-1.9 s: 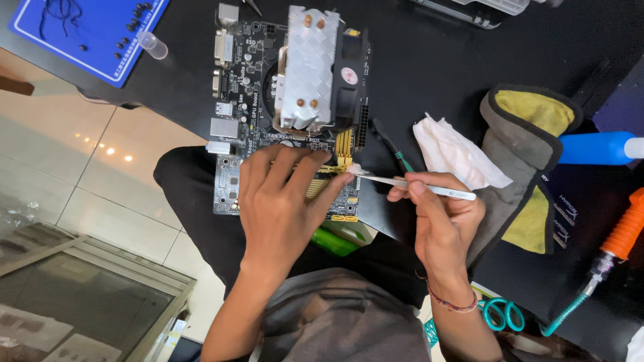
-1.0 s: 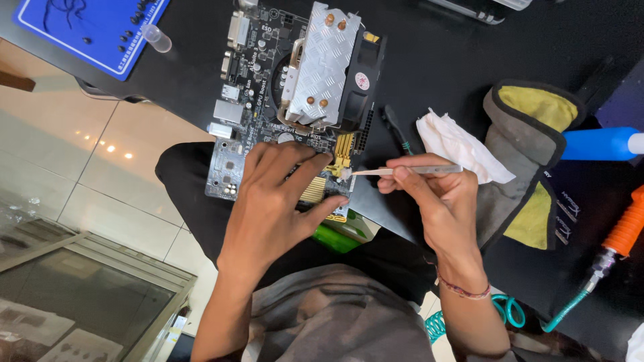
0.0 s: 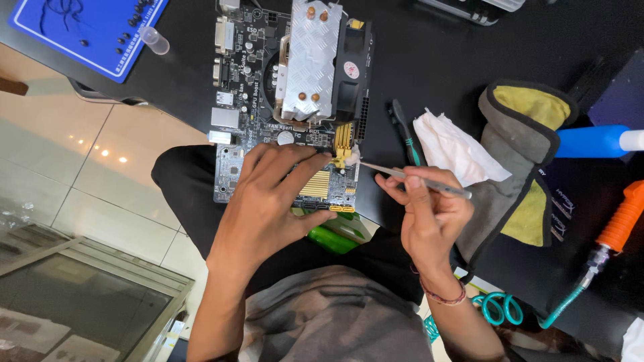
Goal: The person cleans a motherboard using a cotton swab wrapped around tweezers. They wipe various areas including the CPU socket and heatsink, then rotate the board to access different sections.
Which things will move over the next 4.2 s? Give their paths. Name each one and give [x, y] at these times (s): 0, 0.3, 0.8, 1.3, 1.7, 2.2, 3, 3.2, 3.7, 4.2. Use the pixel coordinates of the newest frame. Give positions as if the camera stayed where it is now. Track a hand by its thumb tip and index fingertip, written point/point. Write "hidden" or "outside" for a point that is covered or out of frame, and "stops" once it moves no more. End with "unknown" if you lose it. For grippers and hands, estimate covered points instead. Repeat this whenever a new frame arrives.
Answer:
metal tweezers: [416, 180] [412, 178] [411, 189] [408, 186] [420, 180] [407, 176] [422, 186] [406, 187] [408, 167] [431, 192]
small white cotton wad: [352, 159] [351, 161] [350, 164] [350, 165] [361, 159] [351, 166] [364, 158] [353, 165] [347, 164] [377, 161]
left hand: [332, 220]/[326, 160] [335, 215]/[327, 160] [337, 215]/[326, 159] [335, 215]/[329, 159] [334, 215]/[328, 159] [332, 209]/[338, 164] [343, 215]/[341, 161] [340, 212]/[336, 160] [339, 212]/[336, 161] [340, 208]/[341, 153]
right hand: [413, 178]/[408, 175] [407, 175]/[400, 171] [402, 188]/[398, 183] [396, 183]/[392, 179] [416, 175]/[409, 171] [401, 173]/[391, 168] [418, 182]/[410, 178] [400, 184]/[394, 181] [398, 164]/[391, 160] [435, 190]/[427, 190]

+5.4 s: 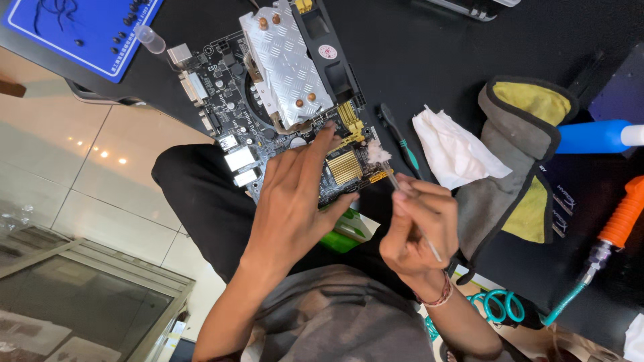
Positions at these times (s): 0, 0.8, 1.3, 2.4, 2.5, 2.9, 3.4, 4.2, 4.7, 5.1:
metal tweezers: [411, 211] [386, 185] [383, 192] [405, 183] [404, 183] [430, 183] [415, 189] [406, 178] [411, 185] [427, 187]
small white cotton wad: [377, 153] [356, 145] [358, 150] [354, 152] [353, 153] [370, 156] [354, 169] [346, 169] [348, 166] [357, 174]
left hand: [353, 195]/[330, 130] [353, 193]/[330, 127] [354, 190]/[328, 127] [349, 198]/[329, 125] [345, 201]/[328, 129] [345, 176]/[327, 150] [335, 165]/[323, 161] [339, 172]/[326, 160] [336, 171]/[325, 163] [319, 170]/[321, 158]
right hand: [405, 200]/[403, 196] [382, 174]/[365, 166] [381, 185]/[366, 181] [389, 173]/[376, 170] [391, 174]/[378, 171] [417, 176]/[404, 176] [399, 186]/[388, 183] [396, 177]/[388, 171] [399, 182]/[391, 178] [416, 184]/[409, 180]

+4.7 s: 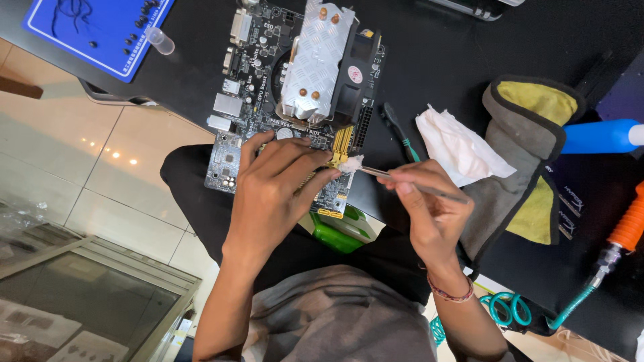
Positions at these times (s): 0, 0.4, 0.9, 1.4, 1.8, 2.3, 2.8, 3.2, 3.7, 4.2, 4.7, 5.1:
metal tweezers: [413, 184] [428, 187] [435, 180] [429, 182] [429, 183] [430, 182] [429, 181] stops
small white cotton wad: [350, 165] [359, 173] [368, 172] [361, 174] [363, 173] [364, 172] [365, 173] [367, 160] stops
left hand: [338, 170]/[327, 161] [321, 169]/[322, 157] [364, 181]/[324, 153] [340, 165]/[327, 152] [338, 161]/[326, 159] [338, 162]/[332, 156] [344, 167]/[331, 146] [344, 164]/[297, 146] [346, 159]/[279, 131] [344, 156]/[250, 116] [343, 157]/[257, 117] [343, 156]/[260, 115]
right hand: [401, 181]/[392, 177] [417, 184]/[411, 179] [434, 179]/[425, 177] [425, 183]/[419, 178] [425, 183]/[417, 178] [427, 185]/[416, 176] [427, 183]/[416, 174] [431, 176]/[422, 170] [429, 177]/[421, 172] stops

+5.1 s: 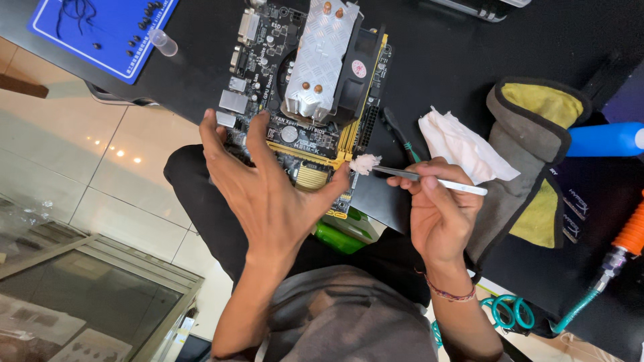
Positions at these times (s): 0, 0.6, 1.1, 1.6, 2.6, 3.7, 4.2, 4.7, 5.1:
metal tweezers: [429, 180] [405, 198] [405, 164] [395, 197] [396, 220] [424, 162] [427, 161] [427, 184] [377, 208]
small white cotton wad: [364, 164] [350, 168] [347, 169] [352, 169] [364, 166] [370, 148] [373, 146] [359, 156] [348, 156]
left hand: [345, 158]/[262, 117] [326, 159]/[254, 122] [326, 158]/[259, 125] [325, 160]/[253, 124] [287, 165]/[262, 144] [300, 172]/[276, 161] [304, 172]/[280, 161] [311, 173]/[283, 161] [315, 173]/[287, 163]
right hand: [428, 182]/[421, 173] [391, 189]/[380, 186] [396, 161]/[385, 158] [393, 194]/[377, 198] [387, 208]/[373, 206] [408, 152]/[396, 146] [414, 150]/[402, 147] [407, 175]/[401, 171] [375, 199]/[355, 193]

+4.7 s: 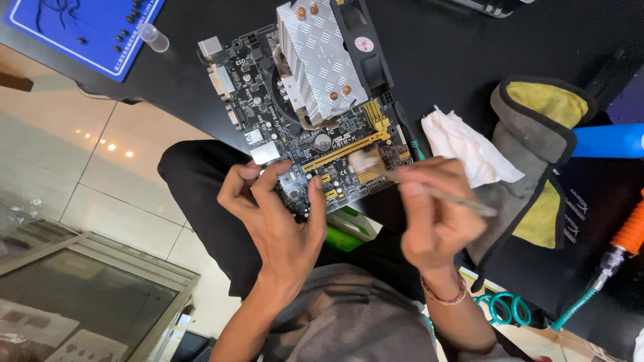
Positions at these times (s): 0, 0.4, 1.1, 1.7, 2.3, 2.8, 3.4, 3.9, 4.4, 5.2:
motherboard with heatsink and fan: [310, 114] [311, 113] [313, 116] [313, 115] [312, 115] [321, 113] [326, 119] [325, 133] [352, 146] [370, 145]
metal tweezers: [433, 190] [381, 214] [384, 213] [416, 204] [422, 198] [424, 171] [428, 150] [441, 148] [461, 179] [469, 200]
small white cotton wad: [362, 161] [351, 160] [350, 162] [359, 164] [357, 169] [360, 146] [363, 143] [369, 145] [376, 174] [393, 191]
left hand: [312, 177]/[284, 165] [316, 177]/[288, 167] [318, 179]/[287, 166] [279, 176]/[257, 165] [261, 191]/[242, 149] [272, 189]/[245, 147] [318, 178]/[276, 154] [296, 178]/[239, 140] [340, 234]/[282, 201] [369, 260]/[357, 250]
right hand: [412, 181]/[406, 176] [379, 204]/[359, 198] [379, 201]/[357, 197] [399, 192]/[389, 188] [409, 189]/[396, 188] [410, 161]/[399, 159] [416, 145]/[407, 138] [427, 146]/[418, 139] [452, 177]/[439, 172] [476, 201]/[473, 195]

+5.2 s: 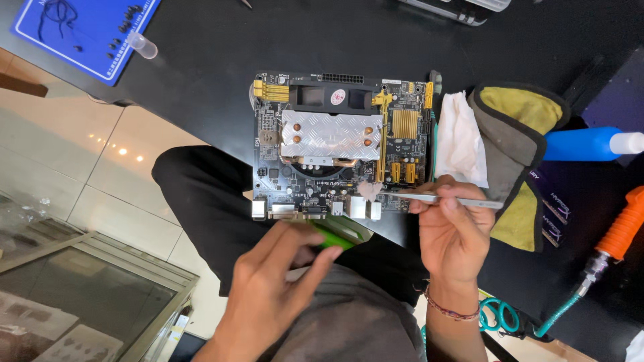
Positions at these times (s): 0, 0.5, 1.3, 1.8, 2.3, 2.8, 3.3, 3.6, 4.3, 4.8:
metal tweezers: [440, 199] [448, 211] [454, 222] [452, 239] [457, 244] [457, 243] [455, 245] [455, 246] [449, 246] [446, 254]
small white cotton wad: [368, 190] [364, 191] [358, 208] [369, 219] [369, 221] [357, 219] [357, 222] [352, 213] [354, 212] [364, 223]
left hand: [335, 254]/[324, 244] [354, 202]/[352, 190] [361, 222]/[349, 207] [367, 226]/[362, 212] [359, 230]/[349, 233] [355, 221]/[368, 215] [357, 223]/[375, 200] [362, 223]/[368, 191] [350, 212]/[365, 207] [361, 216]/[369, 224]
right hand: [447, 201]/[443, 195] [449, 214]/[443, 207] [459, 226]/[454, 218] [451, 243]/[446, 239] [462, 251]/[457, 245] [466, 252]/[461, 245] [460, 251]/[455, 247] [461, 253]/[454, 248] [448, 252]/[440, 243] [444, 260]/[436, 250]

